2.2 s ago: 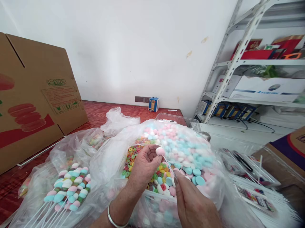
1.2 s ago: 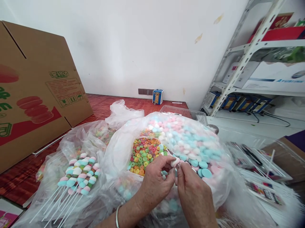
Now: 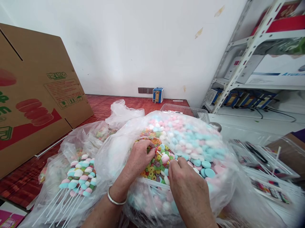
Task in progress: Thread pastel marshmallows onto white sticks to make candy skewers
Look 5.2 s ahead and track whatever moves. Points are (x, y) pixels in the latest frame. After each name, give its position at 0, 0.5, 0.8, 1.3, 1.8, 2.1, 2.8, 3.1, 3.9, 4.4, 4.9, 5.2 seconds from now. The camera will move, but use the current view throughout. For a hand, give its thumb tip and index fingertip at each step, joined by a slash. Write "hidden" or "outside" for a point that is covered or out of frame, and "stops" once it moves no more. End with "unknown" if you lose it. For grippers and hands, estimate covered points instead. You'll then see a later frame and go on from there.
white skewer stick: (168, 162) (172, 159) (172, 162) (169, 164) (169, 166) (171, 164) (239, 171) (217, 182) (204, 176) (188, 173) (185, 173) (185, 172)
pink and white marshmallow: (165, 158) (169, 155) (169, 157) (166, 160) (166, 161) (167, 159) (239, 164) (212, 169) (200, 161) (184, 177) (188, 176) (187, 175)
red gummy ring: hidden hidden hidden hidden (160, 152) (165, 153) (237, 155) (208, 162) (197, 154) (178, 172) (182, 169) (182, 169)
blue and white marshmallow: hidden hidden hidden hidden hidden hidden hidden hidden (190, 163) (174, 151) stops
left hand: (152, 149)/(154, 151) (148, 145)/(153, 145) (152, 149)/(158, 153) (152, 149)/(155, 151) (158, 150)/(160, 151) (164, 153)/(166, 152) (177, 161)/(184, 159) (179, 173)/(187, 175) (192, 164)/(187, 164) (181, 154)/(173, 149) (174, 150)/(169, 148) (174, 154)/(172, 150)
right hand: (176, 171)/(175, 173) (176, 166)/(174, 171) (176, 167)/(174, 171) (174, 169)/(173, 174) (174, 171)/(172, 176) (174, 173)/(168, 164) (232, 173)/(219, 169) (212, 180)/(206, 177) (194, 171)/(193, 170) (198, 183)/(187, 178) (191, 187)/(185, 192) (189, 186)/(182, 185)

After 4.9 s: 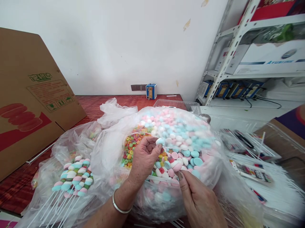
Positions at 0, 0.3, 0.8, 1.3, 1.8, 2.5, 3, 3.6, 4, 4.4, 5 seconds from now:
white skewer stick: (174, 163) (174, 163) (175, 168) (175, 159) (161, 163) (170, 160) (164, 163) (155, 164) (160, 166) (188, 162) (186, 161)
pink and white marshmallow: (177, 166) (177, 166) (173, 163) (173, 154) (159, 158) (168, 156) (161, 158) (151, 158) (154, 165) (183, 156) (181, 155)
red gummy ring: (172, 160) (172, 161) (170, 157) (170, 149) (155, 154) (165, 151) (159, 153) (148, 152) (164, 153) (179, 153) (177, 152)
blue and white marshmallow: (161, 142) (162, 144) (166, 150) (167, 143) (152, 149) (163, 145) (156, 148) (145, 147) (152, 156) (175, 149) (173, 147)
orange gummy ring: hidden hidden hidden hidden hidden hidden (149, 142) (159, 144) (165, 145) (171, 146) (169, 145)
left hand: (162, 143)/(158, 141) (163, 147)/(161, 144) (164, 155)/(167, 150) (137, 141)/(142, 138) (143, 140)/(144, 140) (138, 139)/(143, 136) (147, 140)/(148, 140) (145, 136)/(148, 137) (152, 144)/(156, 155) (176, 166)/(181, 171) (167, 161)/(171, 163)
right hand: (179, 176)/(174, 181) (178, 176)/(172, 175) (174, 171)/(170, 174) (178, 165)/(172, 161) (164, 168)/(160, 169) (171, 167)/(168, 174) (167, 167)/(165, 176) (160, 173)/(153, 163) (159, 174)/(153, 173) (185, 162)/(184, 168) (184, 161)/(184, 167)

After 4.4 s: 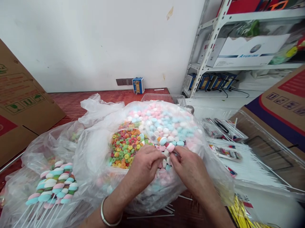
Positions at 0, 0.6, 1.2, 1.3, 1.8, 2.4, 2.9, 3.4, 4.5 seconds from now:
white skewer stick: (174, 152) (173, 151) (178, 159) (176, 160) (179, 163) (165, 171) (164, 171) (162, 168) (53, 202)
pink and white marshmallow: (170, 147) (168, 146) (176, 153) (174, 154) (176, 155) (162, 166) (162, 165) (160, 162) (59, 178)
red gummy ring: (167, 144) (165, 144) (169, 147) (169, 148) (173, 151) (158, 161) (157, 160) (156, 157) hidden
blue and white marshmallow: (163, 141) (160, 139) (174, 144) (171, 144) (174, 145) (157, 154) (157, 153) (157, 151) hidden
orange gummy ring: (159, 139) (157, 138) (171, 137) (168, 138) (171, 140) (154, 149) (154, 148) (154, 146) hidden
white and blue marshmallow: hidden hidden (165, 151) (163, 149) (153, 143) (147, 138) (149, 140) (150, 141) (60, 167)
left hand: (163, 158)/(168, 161) (155, 154)/(160, 155) (164, 147)/(167, 146) (167, 150)/(170, 145) (157, 143)/(155, 140) (148, 141)/(146, 135) (149, 144)/(148, 137) (150, 145)/(150, 139) (63, 166)/(59, 164)
right hand: (172, 153)/(171, 158) (171, 151)/(172, 157) (169, 156)/(167, 153) (169, 156)/(168, 152) (169, 160)/(165, 155) (159, 175)/(150, 174) (161, 172)/(151, 176) (156, 167)/(149, 174) (148, 173)/(146, 173)

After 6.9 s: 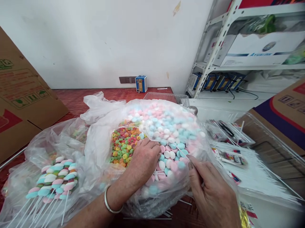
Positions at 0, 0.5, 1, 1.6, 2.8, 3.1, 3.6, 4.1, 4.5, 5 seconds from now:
white skewer stick: (189, 154) (191, 157) (186, 148) (181, 148) (161, 161) (160, 163) (162, 158) (146, 161) (145, 160) (154, 159)
pink and blue marshmallow: hidden hidden (163, 146) (166, 151) (155, 146) (156, 150) (159, 152) (143, 156) (141, 155) (150, 155)
left hand: (161, 151)/(160, 154) (167, 147)/(172, 146) (168, 144)/(167, 142) (170, 155)/(167, 146) (159, 150)/(156, 142) (159, 154)/(160, 146) (126, 146)/(134, 141) (129, 148)/(130, 148) (134, 149)/(136, 147) (138, 145)/(141, 145)
right hand: (192, 168)/(186, 157) (192, 164)/(187, 156) (180, 147)/(177, 148) (169, 148)/(169, 152) (162, 169)/(153, 173) (160, 170)/(153, 178) (162, 163)/(161, 161) (151, 165)/(149, 161) (148, 163)/(147, 165) (156, 165)/(155, 170)

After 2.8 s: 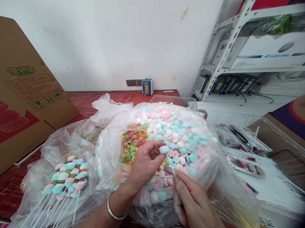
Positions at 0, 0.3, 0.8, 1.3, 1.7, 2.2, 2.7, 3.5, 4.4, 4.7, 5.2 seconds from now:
white skewer stick: (171, 166) (171, 168) (172, 163) (155, 164) (153, 163) (163, 163) (162, 163) (189, 159) (186, 168) (184, 166) (181, 163)
pink and blue marshmallow: (164, 149) (165, 154) (168, 156) (152, 159) (150, 158) (159, 159) (158, 158) (186, 150) (179, 155) stops
yellow gummy ring: hidden hidden hidden hidden hidden hidden (152, 152) (184, 144) (176, 150) (179, 148) (178, 147)
white and pink marshmallow: hidden hidden hidden hidden hidden hidden hidden hidden (163, 154) (170, 163) (166, 157)
left hand: (168, 154)/(165, 146) (169, 158)/(169, 150) (135, 148)/(143, 144) (138, 151)/(139, 150) (143, 152)/(145, 150) (146, 148)/(150, 148) (151, 149)/(152, 149) (162, 151)/(164, 146) (163, 155)/(164, 155) (170, 155)/(173, 155) (173, 162)/(168, 154)
right hand: (172, 174)/(163, 178) (170, 175)/(163, 183) (172, 168)/(170, 166) (160, 169)/(158, 165) (158, 167)/(155, 169) (165, 169)/(164, 175) (164, 168)/(162, 173) (184, 159)/(184, 170) (176, 164)/(173, 160) (172, 164)/(170, 155) (175, 163)/(172, 158)

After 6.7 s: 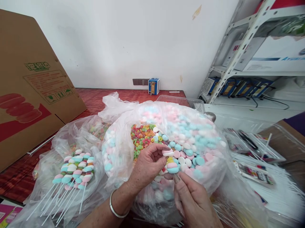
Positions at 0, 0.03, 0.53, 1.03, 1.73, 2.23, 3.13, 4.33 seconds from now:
white skewer stick: (176, 175) (176, 175) (169, 176) (170, 178) (160, 175) (161, 176) (167, 173) (160, 177)
pink and blue marshmallow: (173, 168) (172, 168) (165, 169) (169, 173) (156, 169) (157, 169) (164, 166) (156, 169)
yellow gummy ring: (170, 160) (170, 160) (163, 162) (159, 163) (153, 164) (155, 164) (161, 160) (154, 163)
white and pink marshmallow: (168, 153) (168, 153) (162, 157) (168, 163) (151, 159) (152, 159) (158, 154) (152, 157)
left hand: (170, 159)/(170, 151) (170, 160)/(170, 151) (159, 144)/(168, 149) (167, 151)/(177, 166) (138, 149)/(141, 150) (138, 152)/(141, 155) (142, 159)/(147, 158) (149, 144)/(157, 149)
right hand: (173, 176)/(168, 185) (173, 175)/(167, 184) (168, 179)/(165, 184) (169, 187)/(165, 176) (160, 179)/(161, 190) (161, 179)/(162, 190) (165, 177)/(164, 186) (163, 182)/(158, 187)

